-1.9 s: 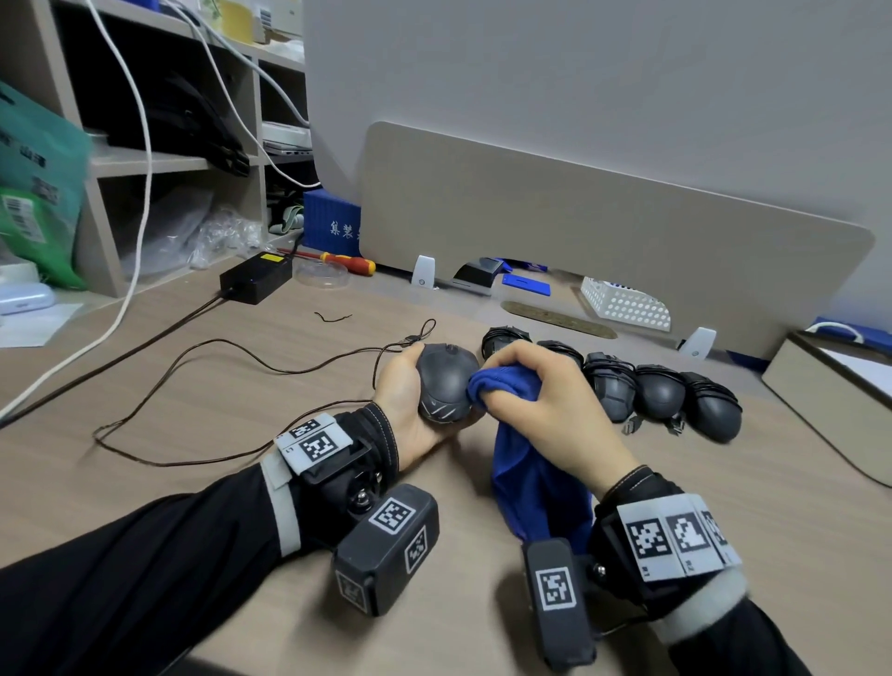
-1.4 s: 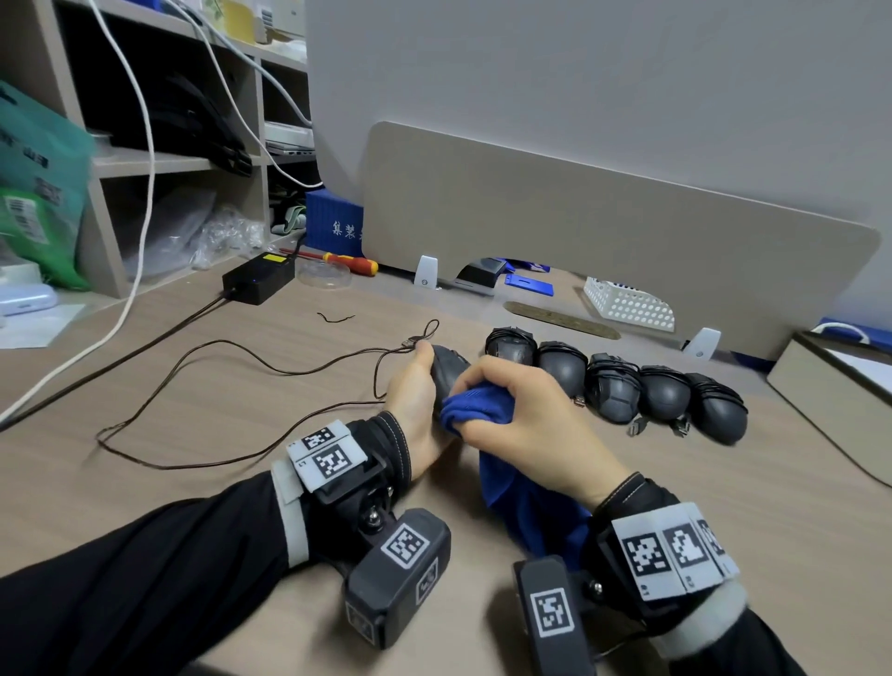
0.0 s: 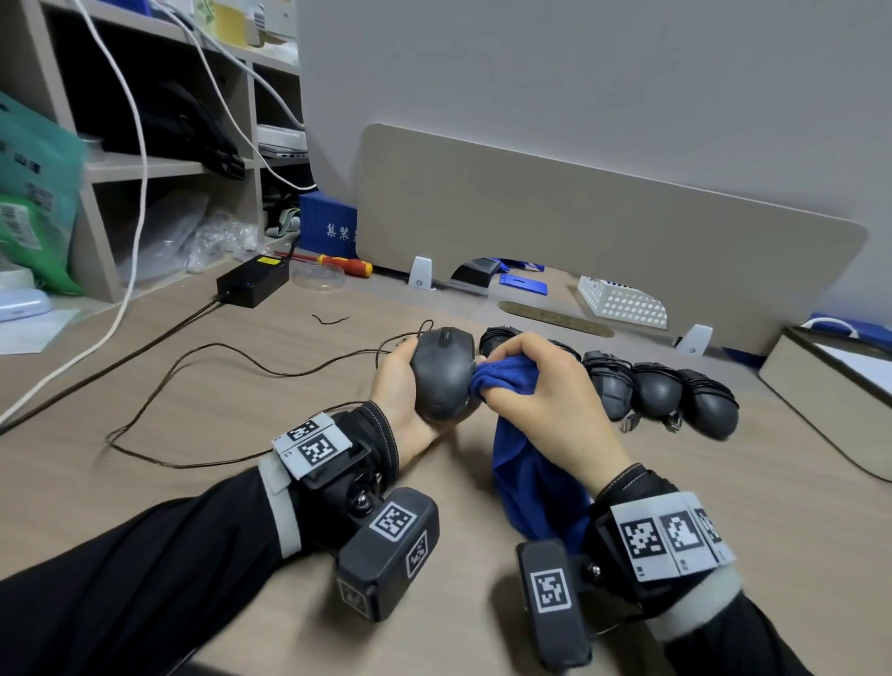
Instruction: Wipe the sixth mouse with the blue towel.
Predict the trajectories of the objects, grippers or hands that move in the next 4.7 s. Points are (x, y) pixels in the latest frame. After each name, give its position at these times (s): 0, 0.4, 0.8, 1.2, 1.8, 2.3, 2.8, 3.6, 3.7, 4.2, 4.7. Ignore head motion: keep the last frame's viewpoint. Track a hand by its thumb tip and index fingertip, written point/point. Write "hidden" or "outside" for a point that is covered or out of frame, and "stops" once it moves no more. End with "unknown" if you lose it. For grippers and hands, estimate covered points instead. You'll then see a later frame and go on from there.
dark gray wired mouse: (443, 372) (442, 383) (458, 398) (463, 403) (465, 404) (480, 412) (479, 417) (500, 409) (487, 397) (468, 396) (453, 405)
blue towel: (530, 463) (523, 463) (532, 455) (529, 458) (539, 458) (542, 448) (533, 446) (572, 447) (574, 440) (539, 432) (529, 453)
left hand: (426, 337)/(459, 349) (450, 344)/(475, 355) (467, 351)/(493, 370) (471, 350)/(489, 362) (452, 329)/(499, 376) (479, 329)/(519, 366) (488, 327)/(525, 360) (497, 322)/(503, 402) (477, 313)/(515, 379) (486, 335)/(512, 388) (482, 344)/(505, 380)
right hand: (489, 394)/(491, 371) (478, 398)/(473, 379) (505, 374)/(494, 363) (492, 383)/(481, 372) (501, 380)/(490, 373) (520, 361)/(519, 350) (513, 358)/(510, 368) (562, 364)/(550, 367) (573, 358)/(559, 356) (529, 341)/(537, 325) (494, 378)/(477, 349)

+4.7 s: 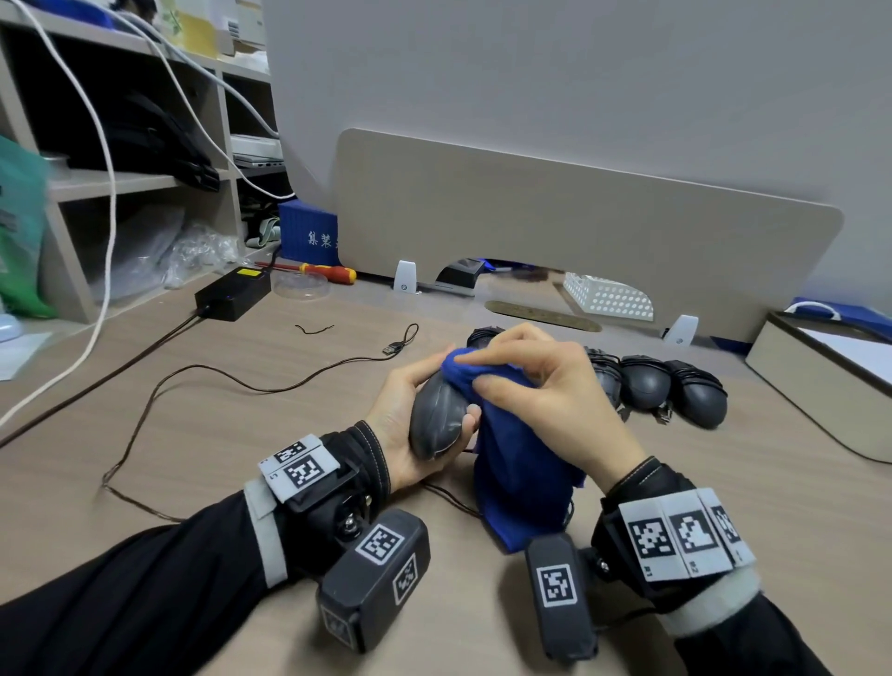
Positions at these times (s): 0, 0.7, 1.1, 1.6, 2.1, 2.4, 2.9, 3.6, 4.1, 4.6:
dark gray wired mouse: (439, 411) (436, 405) (428, 414) (417, 384) (418, 377) (420, 374) (430, 369) (444, 383) (426, 380) (431, 374)
blue towel: (517, 457) (507, 458) (503, 474) (508, 487) (501, 486) (496, 479) (502, 453) (510, 454) (502, 474) (512, 473)
left hand: (465, 348)/(491, 383) (451, 326)/(490, 378) (460, 350)/(475, 386) (444, 337)/(476, 386) (438, 344)/(454, 388) (439, 346)/(464, 384) (423, 344)/(467, 358) (451, 352)/(480, 368) (439, 358)/(467, 373) (424, 361)/(451, 369)
right hand: (479, 382)/(459, 354) (469, 374)/(446, 349) (454, 397)/(434, 378) (443, 417)/(424, 402) (450, 417)/(429, 408) (445, 405)/(428, 392) (486, 365)/(476, 347) (484, 370)/(468, 354) (444, 408)/(428, 393) (461, 408)/(445, 396)

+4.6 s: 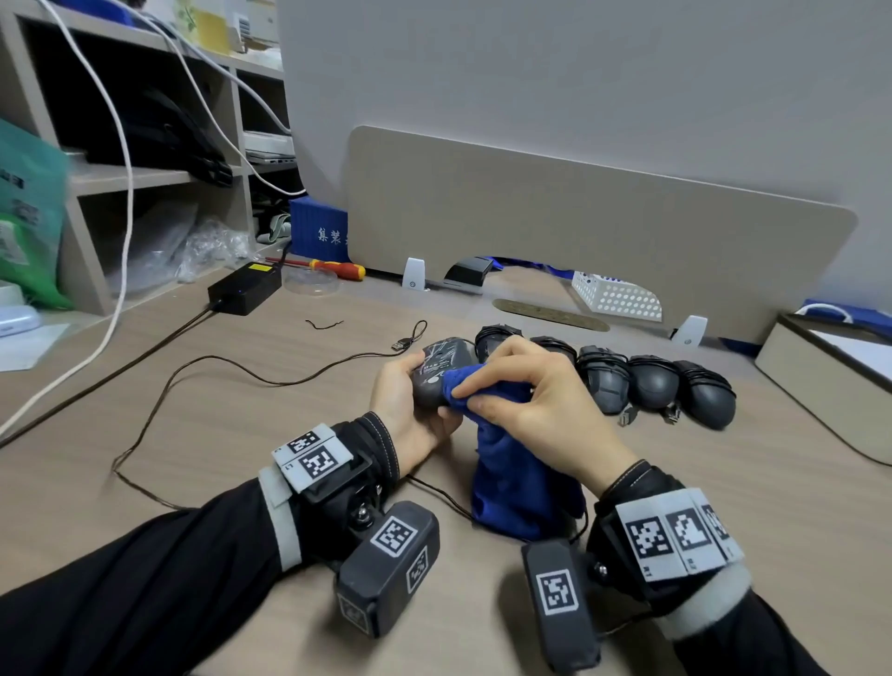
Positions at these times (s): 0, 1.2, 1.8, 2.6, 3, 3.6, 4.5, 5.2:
dark gray wired mouse: (440, 369) (448, 373) (464, 375) (455, 372) (458, 369) (457, 381) (446, 348) (460, 361)
blue towel: (520, 467) (522, 459) (525, 447) (518, 448) (527, 439) (503, 411) (516, 398) (520, 418)
left hand: (433, 356)/(460, 364) (435, 364)/(465, 370) (459, 352)/(483, 373) (454, 354)/(478, 365) (457, 349)/(484, 365) (456, 323)/(497, 360) (429, 301)/(477, 332) (444, 316)/(483, 351)
right hand: (471, 402)/(454, 390) (491, 380)/(477, 371) (510, 359)/(499, 350) (500, 375)/(490, 358) (530, 357)/(524, 344) (495, 361)/(491, 325) (482, 332)/(477, 299) (494, 334)/(479, 318)

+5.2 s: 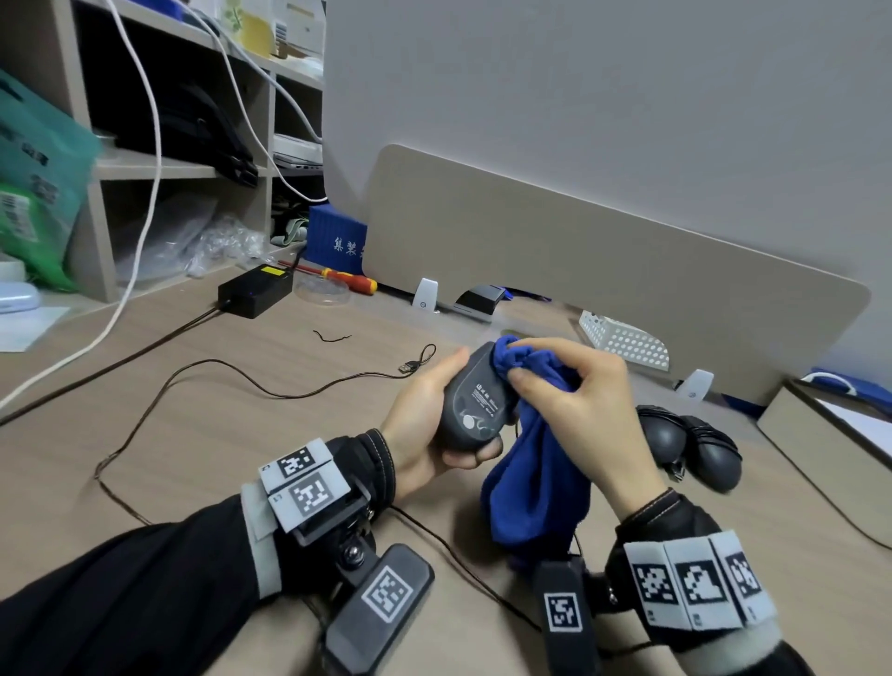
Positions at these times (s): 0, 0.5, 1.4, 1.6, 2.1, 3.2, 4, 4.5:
dark gray wired mouse: (477, 397) (460, 367) (456, 376) (475, 394) (455, 390) (429, 361) (421, 340) (443, 367)
blue towel: (535, 467) (507, 502) (528, 488) (537, 464) (518, 483) (508, 434) (515, 468) (532, 446)
left hand: (465, 349)/(502, 391) (446, 343)/(482, 385) (448, 339)/(493, 365) (466, 346)/(513, 384) (456, 346)/(503, 376) (424, 320)/(467, 344) (415, 304)/(454, 331) (435, 316)/(469, 340)
right hand: (515, 374)/(503, 357) (460, 427)/(436, 411) (494, 412)/(476, 398) (533, 376)/(521, 358) (491, 399)/(479, 386) (463, 345)/(457, 333) (429, 380)/(422, 367) (471, 343)/(470, 331)

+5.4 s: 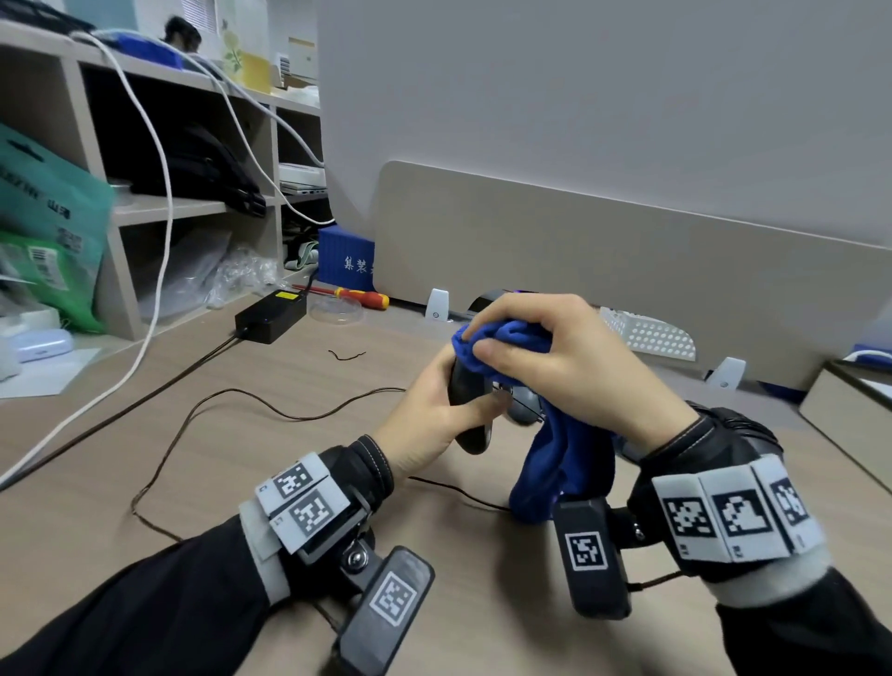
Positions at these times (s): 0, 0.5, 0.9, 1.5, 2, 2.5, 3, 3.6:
dark gray wired mouse: (470, 393) (471, 392) (465, 398) (466, 388) (472, 401) (464, 397) (466, 402) (450, 408)
blue towel: (560, 439) (558, 443) (549, 452) (599, 406) (545, 418) (536, 436) (543, 438) (532, 441)
left hand: (509, 396)/(500, 351) (515, 386)/(505, 351) (517, 417)/(502, 385) (486, 422)/(483, 350) (483, 442)/(492, 381) (479, 437)/(497, 375) (471, 442)/(500, 383) (447, 326)/(510, 391)
right hand: (484, 339)/(471, 338) (494, 334)/(487, 327) (471, 357)/(465, 346) (534, 312)/(527, 313) (495, 319)/(488, 322) (493, 327)/(484, 330) (504, 333)/(510, 355) (481, 340)/(469, 328)

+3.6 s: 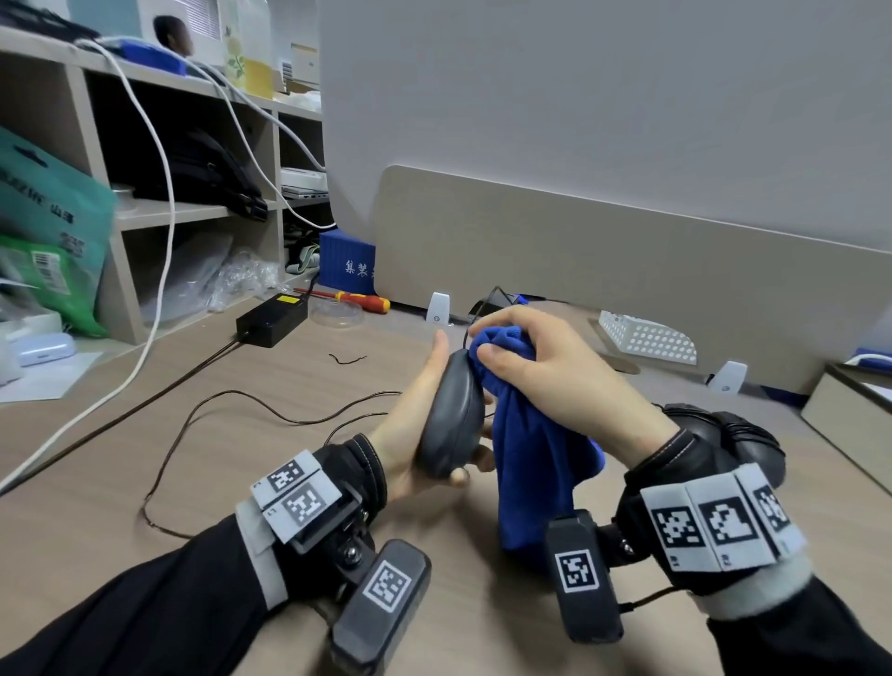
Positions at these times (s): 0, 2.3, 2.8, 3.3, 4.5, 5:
blue towel: (534, 446) (452, 431) (459, 431) (463, 410) (475, 398) (447, 426)
right hand: (482, 344)/(470, 332) (436, 377)/(412, 327) (436, 372)/(408, 335) (457, 353)/(441, 355) (475, 333)/(462, 352) (430, 382)/(425, 353)

